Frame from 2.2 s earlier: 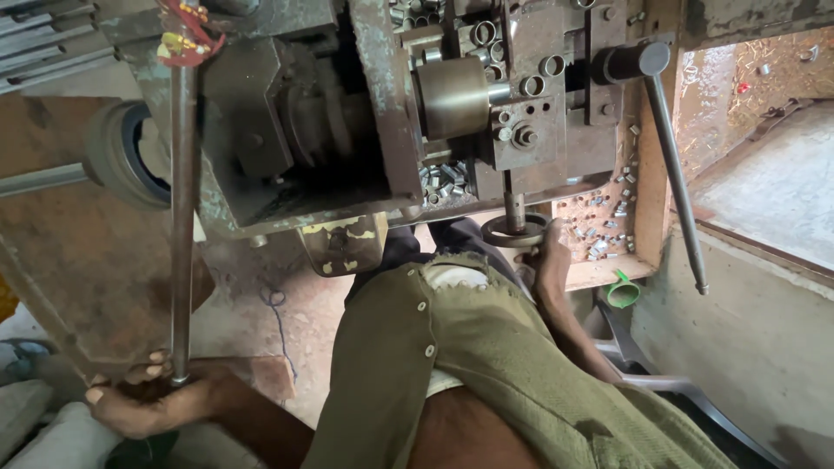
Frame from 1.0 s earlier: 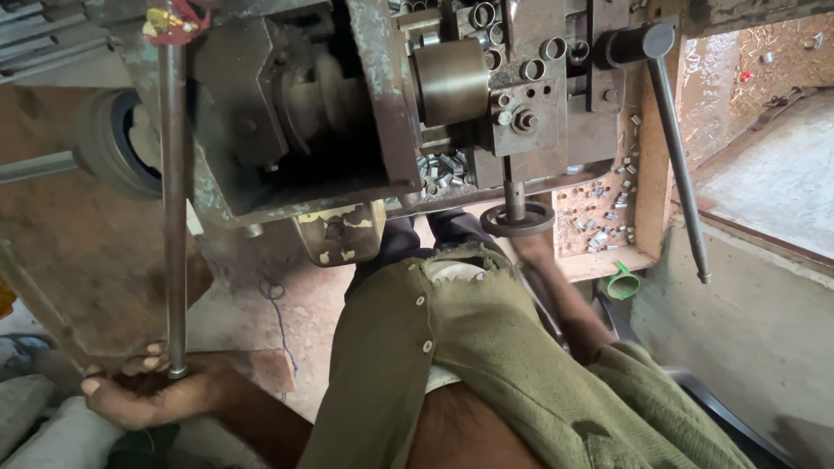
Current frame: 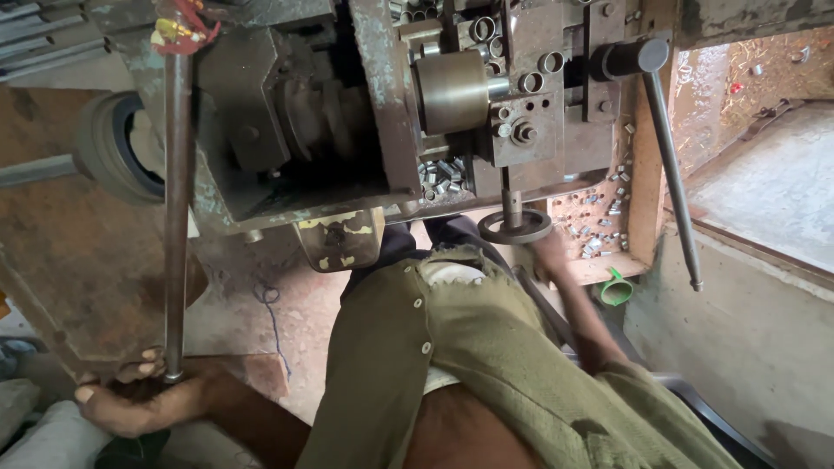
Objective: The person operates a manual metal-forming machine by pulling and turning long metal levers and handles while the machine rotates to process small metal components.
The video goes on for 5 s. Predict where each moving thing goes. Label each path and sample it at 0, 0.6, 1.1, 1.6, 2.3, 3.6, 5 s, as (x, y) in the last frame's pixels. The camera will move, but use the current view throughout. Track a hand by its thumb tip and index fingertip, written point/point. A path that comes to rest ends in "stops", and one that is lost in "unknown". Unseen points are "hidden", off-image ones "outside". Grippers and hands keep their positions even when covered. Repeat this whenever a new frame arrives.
right hand: (513, 234)/(506, 221) (570, 211)/(540, 244) (576, 202)/(546, 239) (524, 233)/(518, 232) (510, 250)/(501, 243) (572, 206)/(543, 241) (515, 230)/(506, 225)

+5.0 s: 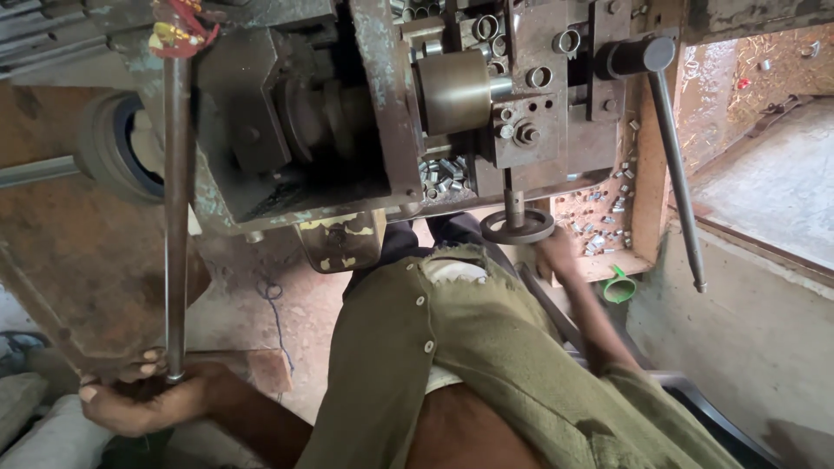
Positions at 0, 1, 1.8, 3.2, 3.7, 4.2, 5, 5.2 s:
left hand: (147, 358)/(88, 388) (140, 359)/(87, 388) (147, 367)/(93, 401) (136, 362)/(78, 396) (140, 365)/(90, 394) (141, 367)/(85, 397) (123, 368)/(73, 391) (126, 370)/(74, 396)
right hand: (518, 232)/(509, 226) (578, 208)/(547, 245) (505, 252)/(500, 262) (572, 210)/(541, 246) (573, 209)/(539, 241) (522, 229)/(515, 227) (513, 245)/(506, 244) (486, 240)/(485, 229)

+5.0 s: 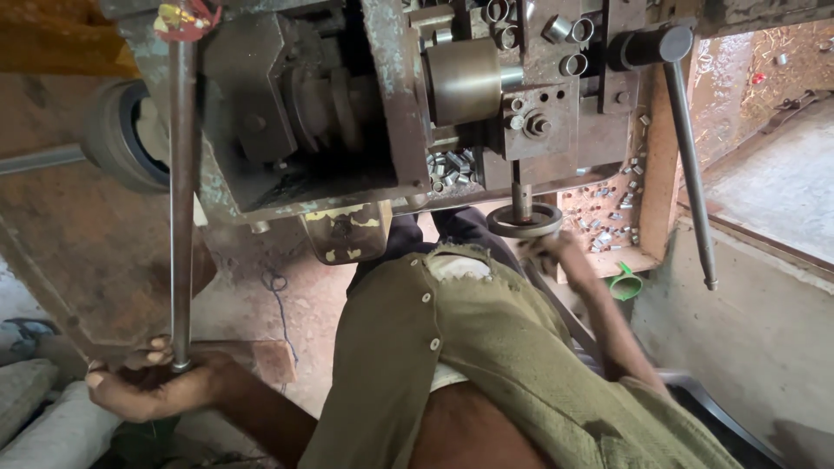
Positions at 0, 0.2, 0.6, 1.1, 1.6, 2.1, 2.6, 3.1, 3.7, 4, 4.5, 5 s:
left hand: (142, 354)/(95, 375) (145, 356)/(96, 380) (147, 350)/(97, 380) (146, 357)/(101, 377) (148, 356)/(101, 378) (173, 350)/(114, 389) (149, 351)/(97, 387) (153, 350)/(100, 383) (153, 354)/(98, 384) (153, 353)/(99, 380) (163, 356)/(110, 387) (163, 349)/(99, 376)
right hand: (527, 240)/(520, 239) (499, 235)/(498, 223) (578, 216)/(540, 230) (592, 208)/(557, 242) (485, 226)/(486, 230) (499, 230)/(490, 222) (531, 238)/(526, 232) (572, 218)/(541, 231) (589, 207)/(561, 240) (505, 230)/(505, 244) (499, 243)/(500, 240) (517, 246)/(511, 240)

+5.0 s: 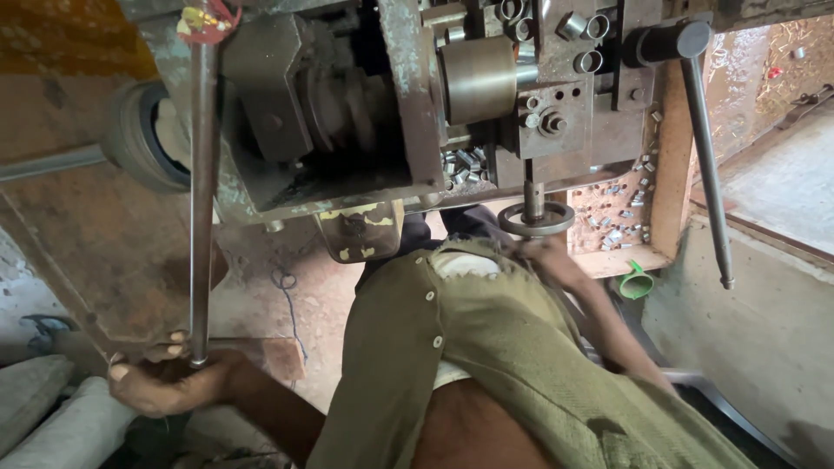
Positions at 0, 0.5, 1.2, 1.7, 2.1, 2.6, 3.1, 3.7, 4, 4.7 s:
right hand: (525, 242)/(518, 236) (555, 226)/(533, 249) (605, 207)/(572, 240) (508, 224)/(500, 237) (521, 241)/(508, 235) (520, 241)/(513, 240) (547, 225)/(529, 240) (601, 204)/(566, 239) (599, 200)/(562, 229) (511, 242)/(509, 240)

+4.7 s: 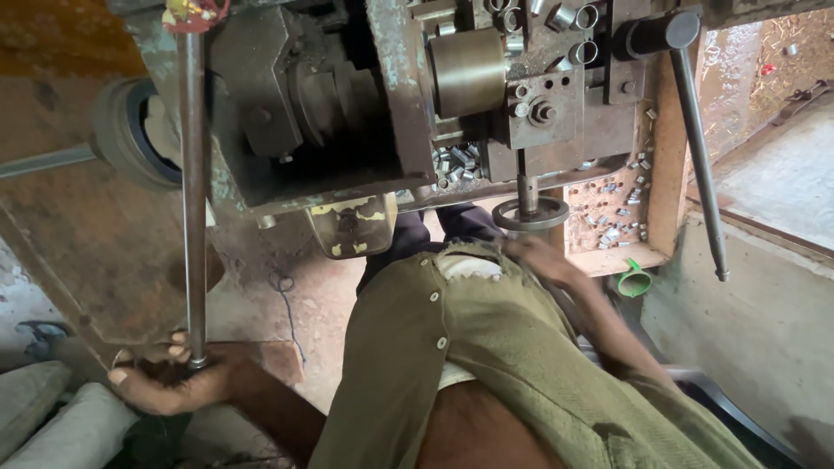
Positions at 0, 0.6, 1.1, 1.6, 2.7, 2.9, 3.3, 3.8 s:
left hand: (175, 337)/(120, 373) (165, 339)/(109, 374) (159, 341)/(108, 374) (160, 341)/(111, 372) (181, 350)/(122, 393) (162, 355)/(106, 397) (168, 341)/(110, 380) (158, 349)/(111, 378)
right hand: (507, 242)/(506, 241) (545, 233)/(535, 222) (579, 209)/(546, 228) (598, 204)/(564, 238) (518, 223)/(507, 217) (501, 227)/(504, 224) (501, 248)/(499, 234) (591, 211)/(561, 245)

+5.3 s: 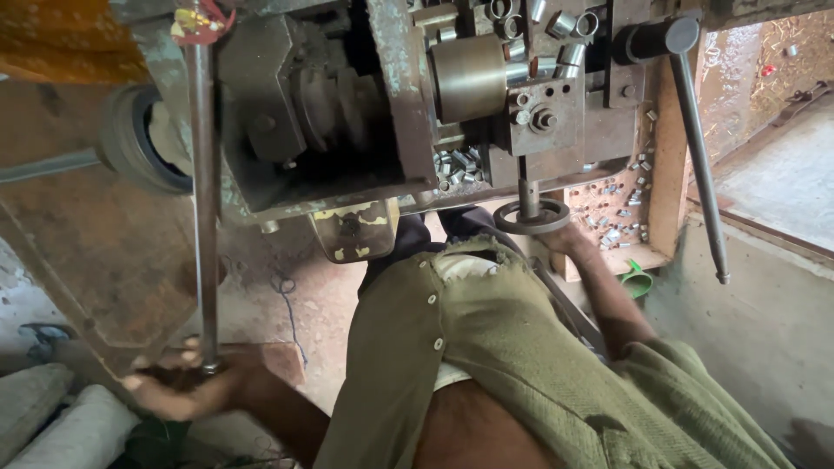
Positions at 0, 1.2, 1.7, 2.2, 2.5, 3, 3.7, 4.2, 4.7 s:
left hand: (176, 345)/(121, 380) (167, 344)/(118, 379) (172, 346)/(120, 382) (176, 345)/(122, 378) (187, 346)/(131, 384) (165, 338)/(105, 378) (165, 339)/(117, 375) (165, 340)/(114, 378) (176, 349)/(123, 379)
right hand: (517, 224)/(516, 214) (598, 204)/(571, 241) (535, 224)/(524, 240) (514, 248)/(505, 240) (518, 224)/(506, 217) (522, 231)/(518, 221) (599, 210)/(574, 244) (571, 217)/(551, 240) (548, 245)/(536, 256)

